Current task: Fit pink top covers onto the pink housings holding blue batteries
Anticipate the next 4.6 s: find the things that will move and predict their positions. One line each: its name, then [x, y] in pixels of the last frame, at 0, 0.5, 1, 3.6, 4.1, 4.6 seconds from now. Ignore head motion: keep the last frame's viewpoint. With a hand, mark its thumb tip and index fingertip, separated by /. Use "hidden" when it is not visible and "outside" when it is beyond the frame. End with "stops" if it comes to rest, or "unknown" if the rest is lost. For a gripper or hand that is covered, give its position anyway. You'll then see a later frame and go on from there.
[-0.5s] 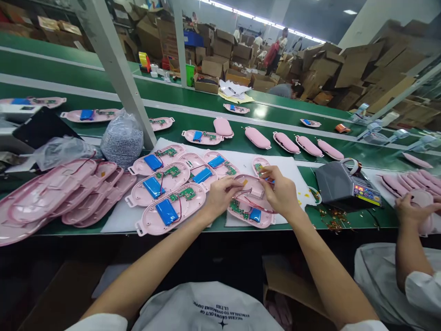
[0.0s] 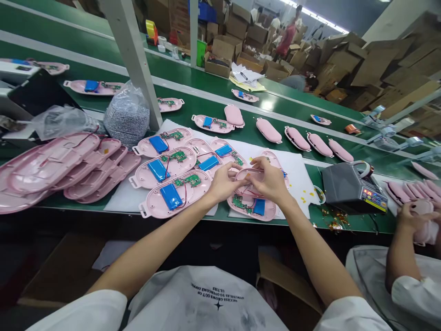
pink top cover: [247, 177] [247, 179] [246, 181] hidden [236, 114] [236, 114]
pink housing with blue battery: [212, 124] [212, 124] [212, 124] hidden [238, 206] [251, 197]
right hand: [249, 177]/[252, 164] [249, 176]/[246, 179] [246, 175]/[248, 177] unknown

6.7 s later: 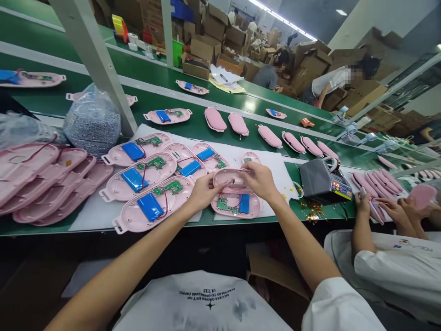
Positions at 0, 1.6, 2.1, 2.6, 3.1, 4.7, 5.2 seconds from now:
pink top cover: [233, 180] hidden [231, 183] [234, 185] [224, 207] hidden [214, 121]
pink housing with blue battery: [236, 204] [236, 204] [236, 204] [236, 204] [224, 212] hidden hidden
pink housing with blue battery: [167, 116] [167, 116] [167, 116] [167, 116] [167, 116] hidden [233, 197]
small piece of amber tape: hidden [329, 202] [279, 193] [223, 182] hidden hidden hidden
right hand: [242, 171]/[241, 172] [333, 192]/[333, 197] [226, 179]/[228, 181] [233, 177]/[236, 173] [228, 226]/[227, 190] unknown

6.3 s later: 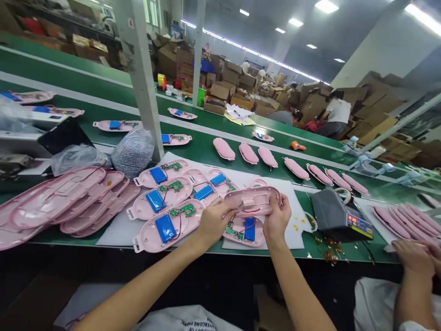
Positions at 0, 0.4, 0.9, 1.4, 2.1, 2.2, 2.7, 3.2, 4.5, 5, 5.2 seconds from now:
pink top cover: [252, 200] [251, 205] [244, 207] [240, 210] [242, 205] [248, 209] [239, 211] [242, 210] [234, 150] stops
pink housing with blue battery: [260, 185] [260, 185] [260, 185] [260, 185] [260, 185] [260, 185] [260, 185] [260, 185] [278, 194] [276, 200] [276, 203]
small piece of amber tape: hidden hidden hidden hidden [338, 236] [328, 224] hidden hidden hidden hidden hidden
left hand: [237, 211]/[239, 211] [233, 206]/[236, 207] [235, 210]/[231, 206] [240, 209]/[237, 202] [240, 206]/[232, 201] [243, 208]/[237, 204] [237, 209]/[239, 202] [236, 212]/[236, 206] [274, 191]/[275, 185] unknown
right hand: [273, 194]/[273, 196] [272, 202]/[273, 204] [240, 206]/[242, 199] [239, 206]/[239, 201] [356, 226]/[352, 232] [331, 217]/[328, 222] [238, 205]/[239, 206] [247, 204]/[247, 205] [368, 300]/[368, 298] unknown

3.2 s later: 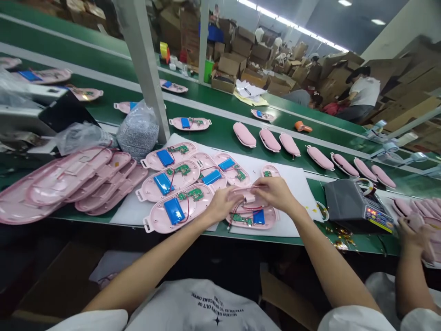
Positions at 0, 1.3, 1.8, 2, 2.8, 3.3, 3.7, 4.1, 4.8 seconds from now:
pink top cover: [249, 197] [250, 135] stops
pink top cover: hidden hidden hidden hidden [310, 208] [286, 217] [268, 206] [272, 198] [265, 197]
pink housing with blue battery: [271, 173] [283, 180] [279, 187] [277, 191] [267, 206] [260, 211] stops
left hand: [244, 199]/[245, 192] [284, 179]/[286, 173] unknown
right hand: [257, 191]/[256, 192] [373, 289]/[373, 286] unknown

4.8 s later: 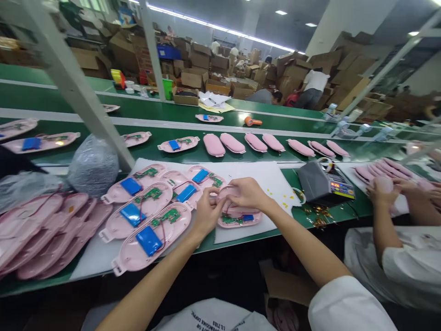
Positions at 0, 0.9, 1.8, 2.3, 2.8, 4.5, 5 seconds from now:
pink top cover: [238, 202] [226, 198] [235, 200] [235, 199] [233, 200] hidden hidden
left hand: [224, 199]/[217, 193] [227, 194]/[216, 201] [225, 201]/[224, 198] stops
right hand: [227, 196]/[227, 190] [330, 194]/[329, 197] [229, 195]/[226, 187] [229, 187]/[228, 187] [225, 194]/[230, 190] unknown

